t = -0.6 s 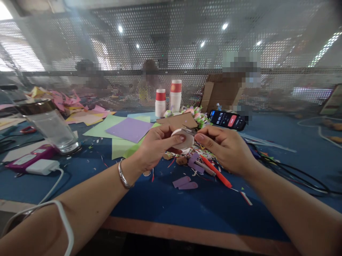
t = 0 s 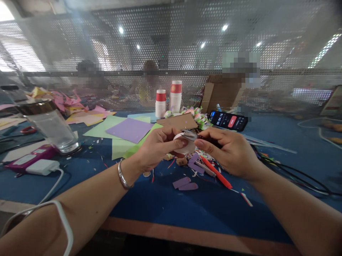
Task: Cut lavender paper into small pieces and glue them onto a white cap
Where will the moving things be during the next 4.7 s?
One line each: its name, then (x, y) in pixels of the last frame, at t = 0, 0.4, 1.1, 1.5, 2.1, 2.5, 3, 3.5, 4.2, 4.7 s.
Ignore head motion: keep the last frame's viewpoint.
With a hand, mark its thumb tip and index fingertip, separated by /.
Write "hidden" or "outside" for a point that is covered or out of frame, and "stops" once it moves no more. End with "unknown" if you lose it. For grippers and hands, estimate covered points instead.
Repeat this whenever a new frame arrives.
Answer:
white paper cap: (184, 143) (184, 143) (181, 144) (181, 147) (182, 140) (185, 147) (190, 139) (180, 129) stops
small dark metal scissors: (193, 135) (193, 137) (195, 137) (195, 133) (197, 137) (197, 136) (199, 132) (195, 132) (195, 137) (195, 137)
left hand: (191, 141)/(181, 143) (191, 143)/(182, 143) (189, 142)/(179, 144) (189, 153)/(188, 151) (186, 137)/(182, 139) (194, 141)/(190, 145) (203, 161)/(188, 130) (190, 147)/(180, 122) (185, 147)/(185, 120) (183, 147)/(186, 120)
right hand: (194, 141)/(196, 146) (194, 142)/(199, 148) (197, 136)/(202, 148) (194, 135)/(196, 146) (189, 141)/(189, 144) (190, 142)/(192, 145) (192, 139)/(197, 146) (195, 133)/(198, 145) (192, 138)/(199, 150) (192, 138)/(201, 152)

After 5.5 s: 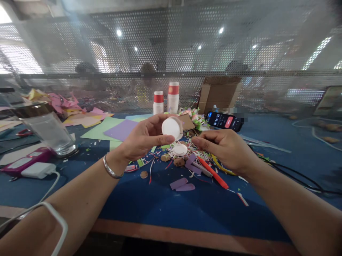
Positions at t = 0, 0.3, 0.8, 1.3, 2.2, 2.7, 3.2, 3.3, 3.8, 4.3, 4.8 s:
white paper cap: (172, 129) (171, 128) (172, 131) (176, 137) (176, 138) (175, 139) (175, 140) (175, 140) (176, 140) (175, 140) (173, 142)
left hand: (175, 141)/(178, 120) (173, 136)/(177, 121) (175, 146)/(179, 122) (179, 153)/(183, 129) (177, 154)/(184, 127) (176, 155)/(184, 129) (176, 155)/(183, 130) (177, 155)/(183, 131) (181, 156)/(182, 132) (177, 157)/(181, 131) (175, 157)/(179, 134)

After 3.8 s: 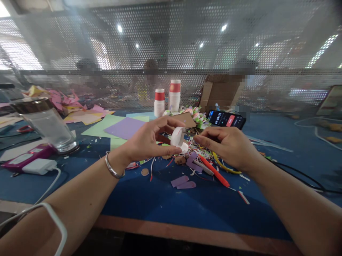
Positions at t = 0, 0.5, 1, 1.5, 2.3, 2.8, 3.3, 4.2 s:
white paper cap: (178, 137) (177, 138) (175, 140) (173, 139) (172, 140) (170, 139) (168, 142) (180, 153)
small dark metal scissors: (196, 134) (198, 134) (197, 136) (197, 137) (194, 139) (193, 139) (192, 141) (190, 139)
left hand: (182, 154)/(183, 129) (179, 154)/(183, 129) (176, 154)/(181, 132) (174, 152)/(179, 131) (179, 139)/(177, 136) (178, 139)/(177, 134) (179, 138)/(177, 137) (187, 144)/(184, 143)
right hand: (193, 137)/(201, 149) (194, 137)/(204, 150) (194, 139)/(208, 152) (194, 139)/(202, 151) (190, 141)/(200, 150) (190, 142)/(199, 151) (189, 144)/(199, 154) (183, 145)/(186, 149)

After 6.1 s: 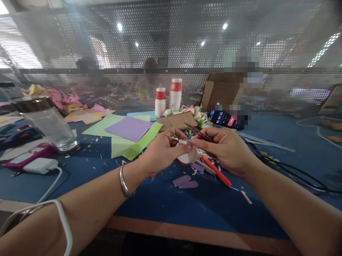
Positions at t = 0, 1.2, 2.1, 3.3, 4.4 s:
white paper cap: (187, 152) (185, 150) (181, 143) (178, 136) (183, 140)
left hand: (194, 145)/(186, 143) (194, 145)/(182, 136) (188, 136)/(177, 132) (185, 132)/(170, 121) (189, 132)/(173, 124)
right hand: (188, 143)/(192, 145) (189, 141)/(192, 143) (194, 133)/(198, 143) (191, 138)/(194, 143) (193, 137)/(194, 142)

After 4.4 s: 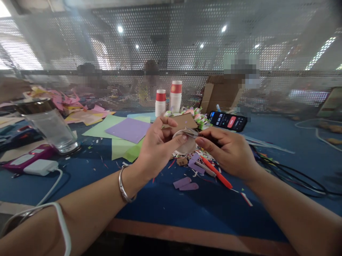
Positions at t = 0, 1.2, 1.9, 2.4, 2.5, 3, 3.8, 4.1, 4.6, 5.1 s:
white paper cap: (184, 142) (184, 143) (183, 144) (182, 144) (182, 144) (179, 145) (177, 144) (177, 144) (176, 147) (181, 148)
small dark metal scissors: (193, 133) (193, 134) (192, 135) (191, 136) (192, 136) (192, 137) (194, 138) (195, 138) (193, 139) (196, 140)
left hand: (190, 135)/(174, 126) (189, 135)/(178, 131) (189, 137)/(178, 131) (188, 136)/(177, 127) (188, 137)/(177, 126) (188, 139)/(177, 125) (185, 140)/(176, 129) (184, 140)/(178, 130) (182, 140)/(176, 136) (186, 139)/(177, 139)
right hand: (194, 140)/(195, 144) (194, 142)/(198, 148) (194, 140)/(199, 149) (194, 140)/(199, 150) (194, 140)/(199, 151) (195, 140)/(202, 151) (196, 141)/(203, 153) (195, 142)/(204, 153) (194, 143)/(199, 152) (196, 142)/(204, 153)

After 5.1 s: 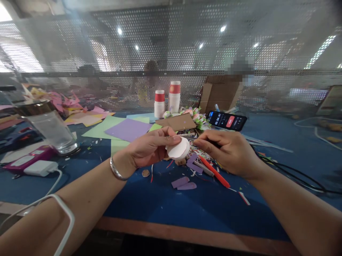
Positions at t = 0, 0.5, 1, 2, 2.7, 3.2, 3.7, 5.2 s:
white paper cap: (178, 148) (180, 149) (180, 146) (183, 145) (177, 132) (176, 132) (175, 135) (163, 126)
small dark metal scissors: (193, 139) (194, 139) (195, 127) (193, 131) (195, 128) (192, 129) (192, 129) (201, 151)
left hand: (183, 139)/(175, 139) (185, 140)/(176, 139) (184, 137)/(176, 133) (185, 138)/(183, 134) (183, 128)/(178, 132) (182, 125)/(178, 129) (183, 135)/(177, 130) (164, 122)/(162, 120)
right hand: (193, 142)/(201, 152) (194, 141)/(201, 152) (198, 131)/(205, 146) (189, 139)/(192, 145) (192, 133)/(198, 142) (192, 134)/(197, 144) (191, 134)/(195, 143) (199, 153)/(204, 154)

